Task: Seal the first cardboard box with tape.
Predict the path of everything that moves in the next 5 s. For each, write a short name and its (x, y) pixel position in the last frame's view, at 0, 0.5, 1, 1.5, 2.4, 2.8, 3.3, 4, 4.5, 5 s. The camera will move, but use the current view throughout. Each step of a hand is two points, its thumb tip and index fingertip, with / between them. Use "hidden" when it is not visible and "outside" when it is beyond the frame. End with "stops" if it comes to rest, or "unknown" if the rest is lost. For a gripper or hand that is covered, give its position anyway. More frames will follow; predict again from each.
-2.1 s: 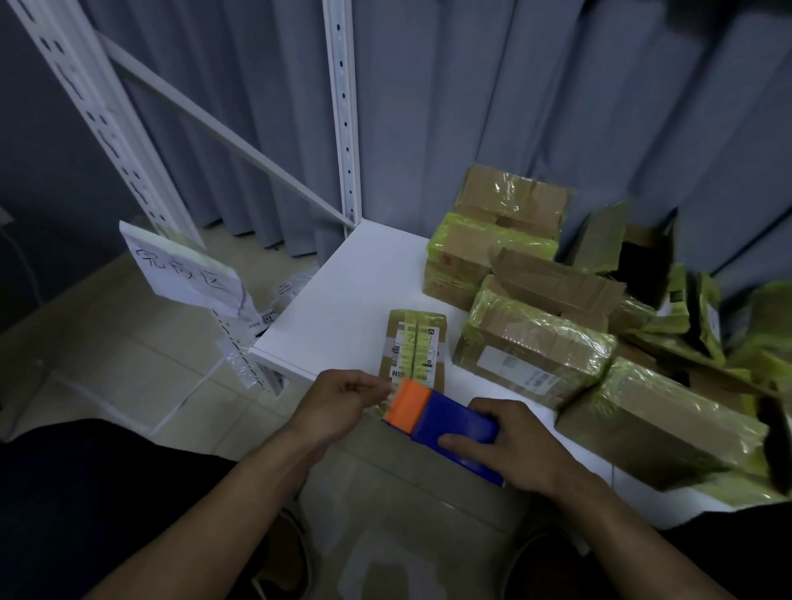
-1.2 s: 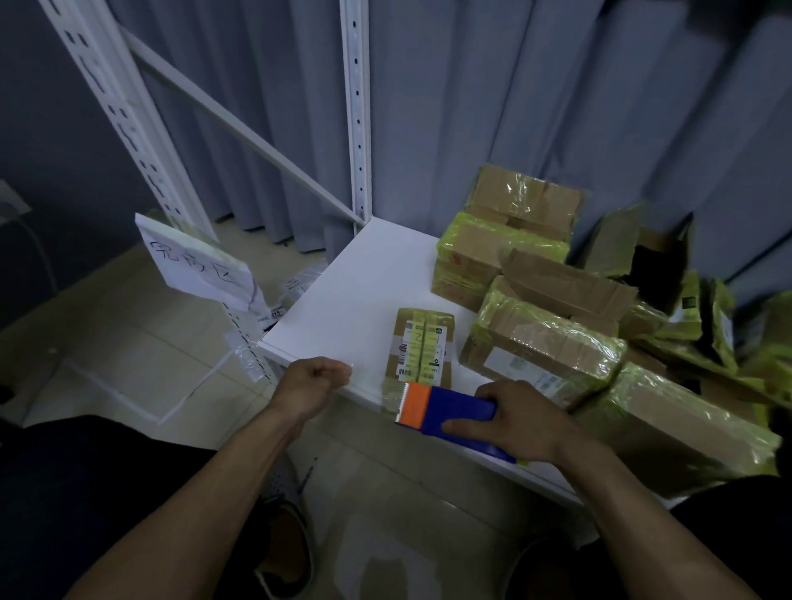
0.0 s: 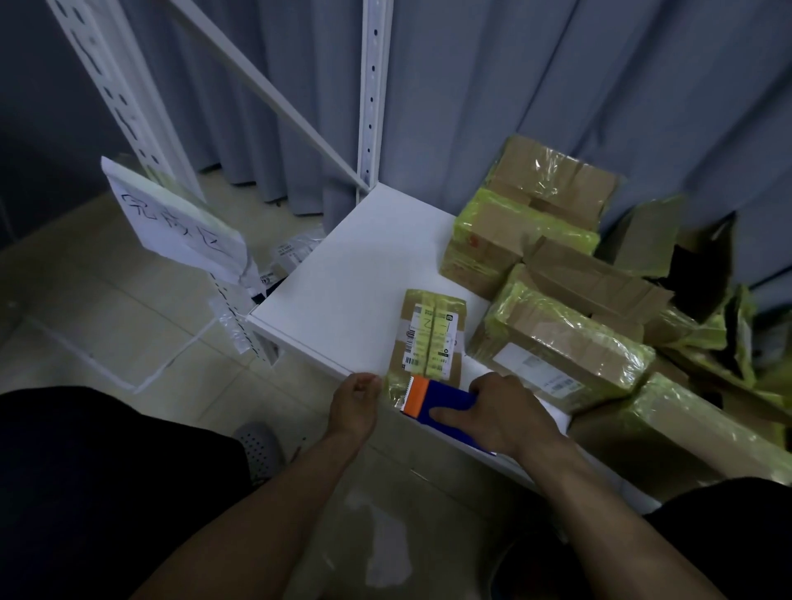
blue and orange tape dispenser: (448, 408) (453, 409) (459, 414) (491, 421) (477, 435) (487, 435) (480, 434) (494, 438) (484, 426) (489, 410)
small taped cardboard box with white label on top: (428, 340) (428, 340) (437, 346) (433, 352) (429, 352) (421, 353) (419, 347) (433, 358) (428, 360) (406, 345)
left hand: (376, 379)/(375, 376) (392, 388)/(400, 370) (402, 396)/(410, 377) (391, 394)/(399, 381) (393, 427)/(419, 398) (390, 414)/(414, 389) (376, 436)/(413, 405) (413, 412)/(431, 396) (406, 415)/(421, 394) (395, 392)/(408, 371)
right hand: (431, 409)/(470, 414) (434, 406)/(474, 407) (444, 416)/(479, 415) (477, 426)/(511, 425) (464, 438)/(497, 440) (471, 438)/(506, 436) (466, 435)/(499, 438) (472, 456)/(514, 441) (463, 446)/(504, 416) (466, 428)/(505, 413)

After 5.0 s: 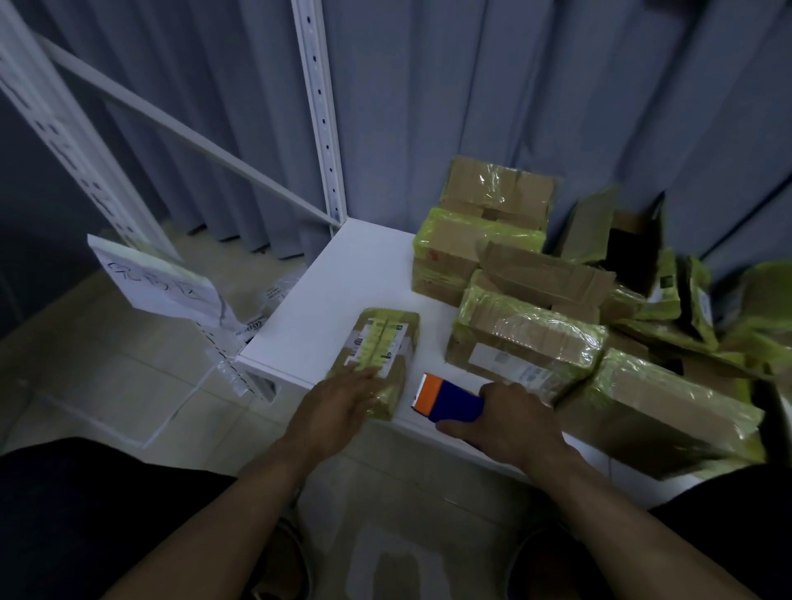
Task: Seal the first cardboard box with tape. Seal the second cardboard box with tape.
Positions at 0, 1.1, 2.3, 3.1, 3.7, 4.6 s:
blue and orange tape dispenser: (458, 406) (449, 340) (429, 250) (630, 294) (615, 306) (570, 315)
small taped cardboard box with white label on top: (375, 358) (364, 339) (354, 222) stops
medium cardboard box with yellow tape and side label: (528, 335) (528, 335) (528, 335) (529, 341) (502, 362) (467, 376)
left hand: (373, 403)/(383, 382) (375, 391)/(378, 358) (378, 240)/(371, 239) (496, 313)/(501, 300) (453, 336)/(467, 324) (434, 351)/(431, 334)
right hand: (437, 425)/(476, 408) (427, 340)/(459, 358) (419, 238)/(423, 260) (614, 285)/(634, 304) (605, 303)/(618, 326) (561, 311)/(574, 335)

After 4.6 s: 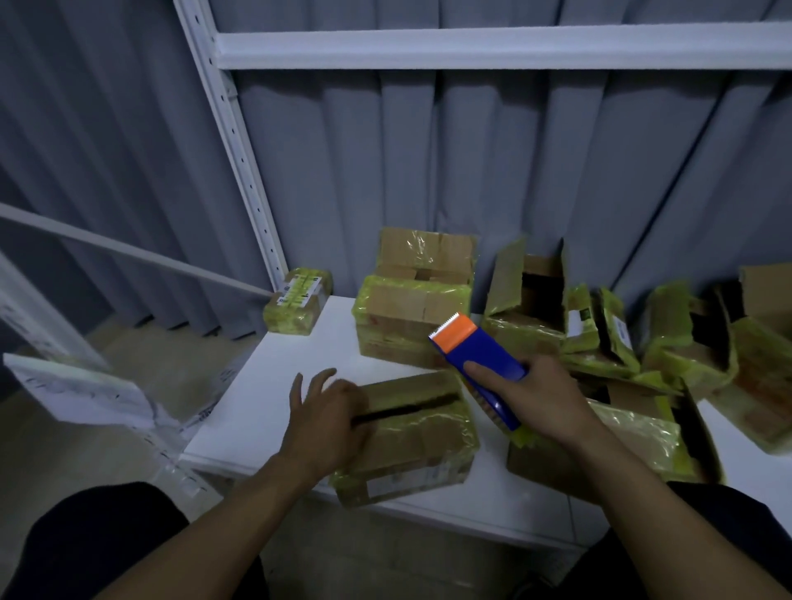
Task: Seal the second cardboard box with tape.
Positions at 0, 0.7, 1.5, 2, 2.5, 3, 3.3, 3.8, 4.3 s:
blue and orange tape dispenser: (483, 366) (432, 385) (406, 379) (392, 381) (374, 374) (409, 380) (410, 397) (414, 387) (424, 397)
medium cardboard box with yellow tape and side label: (406, 439) (414, 449) (389, 444) stops
left hand: (373, 418)/(370, 401) (374, 440)/(373, 402) (345, 373)/(353, 373) (330, 365)/(336, 377) (308, 366)/(312, 373) (279, 398)/(282, 411) (286, 402)/(289, 413) (309, 421)/(312, 430) (346, 436)/(349, 449)
right hand: (472, 364)/(491, 384) (406, 374)/(436, 390) (384, 363)/(411, 380) (371, 371)/(398, 380) (368, 392)/(379, 370) (404, 386)/(407, 365) (399, 403)/(385, 370) (407, 399)/(393, 367) (413, 414)/(400, 383)

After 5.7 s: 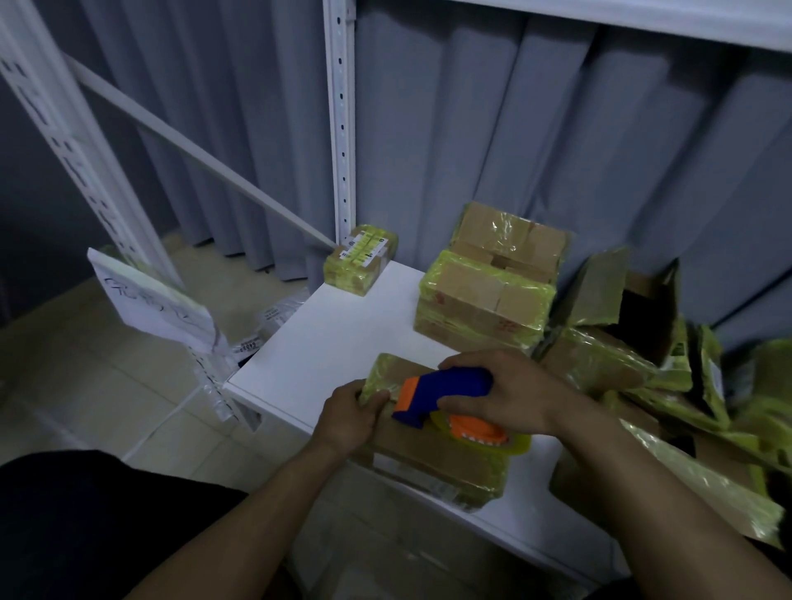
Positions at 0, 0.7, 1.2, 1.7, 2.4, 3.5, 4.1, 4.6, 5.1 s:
blue and orange tape dispenser: (455, 400) (480, 420) (480, 422) (484, 424) (496, 457) (537, 505) (497, 479) (498, 486) (524, 526)
medium cardboard box with yellow tape and side label: (431, 437) (429, 439) (433, 447) (428, 443) (419, 446) (426, 451) (410, 425) (412, 423) (422, 427)
left hand: (386, 388)/(387, 392) (383, 383)/(389, 380) (419, 468)/(417, 404) (402, 462)/(404, 397) (394, 475)/(399, 400) (412, 492)/(424, 408) (428, 504)/(431, 403) (420, 486)/(428, 400) (424, 485)/(444, 413)
right hand: (436, 396)/(433, 371) (463, 417)/(467, 402) (457, 425)/(457, 371) (477, 433)/(471, 388) (484, 467)/(485, 431) (531, 525)/(519, 467) (488, 507)/(478, 438) (497, 527)/(485, 455) (516, 527)/(513, 452)

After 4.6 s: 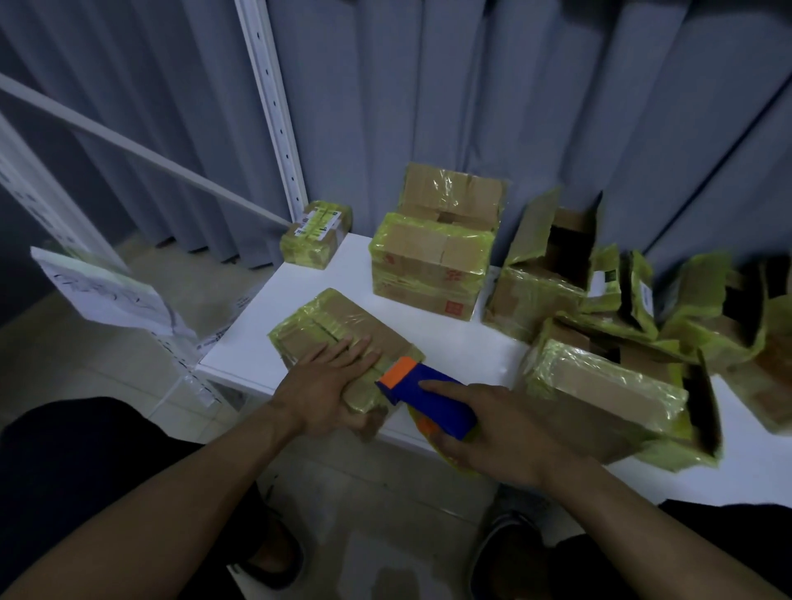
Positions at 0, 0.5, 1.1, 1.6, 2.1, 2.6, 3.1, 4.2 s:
blue and orange tape dispenser: (433, 403) (457, 432) (458, 435) (481, 462) (441, 439) (447, 445) (445, 431) (470, 396)
medium cardboard box with yellow tape and side label: (346, 358) (349, 356) (348, 356) (351, 355) (349, 356) (349, 355) (348, 354) (368, 349)
left hand: (376, 420)/(378, 347) (377, 418)/(392, 354) (387, 393)/(392, 349) (389, 392)/(396, 350) (406, 393)/(398, 351) (412, 381)/(399, 352) (402, 390)/(400, 354) (377, 406)/(389, 355)
right hand: (433, 435)/(421, 380) (447, 432)/(447, 375) (442, 413)/(473, 451) (465, 436)/(485, 476) (417, 412)/(452, 443) (425, 417)/(462, 451) (417, 398)/(454, 426) (457, 373)/(487, 417)

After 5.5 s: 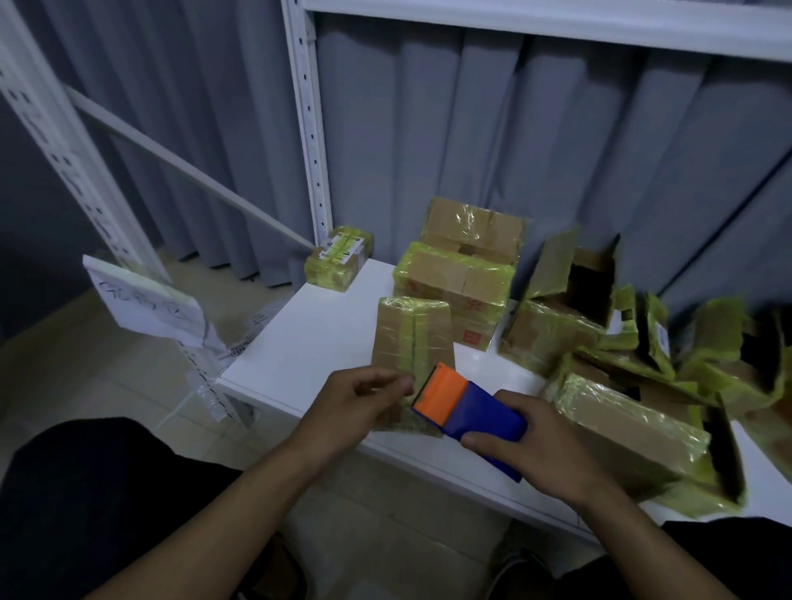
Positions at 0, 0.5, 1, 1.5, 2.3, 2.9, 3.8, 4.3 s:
blue and orange tape dispenser: (473, 417) (467, 421) (452, 423) (443, 426) (433, 406) (423, 397) stops
left hand: (405, 381)/(412, 380) (404, 378)/(410, 381) (390, 376)/(391, 385) (361, 375)/(365, 379) (331, 373)/(333, 376) (345, 379)/(346, 381) (368, 396)/(373, 374) (379, 398)/(381, 388)
right hand: (463, 439)/(484, 434) (456, 447)/(475, 435) (440, 439)/(470, 444) (431, 440)/(461, 444) (418, 400)/(468, 413) (405, 394)/(449, 388) stops

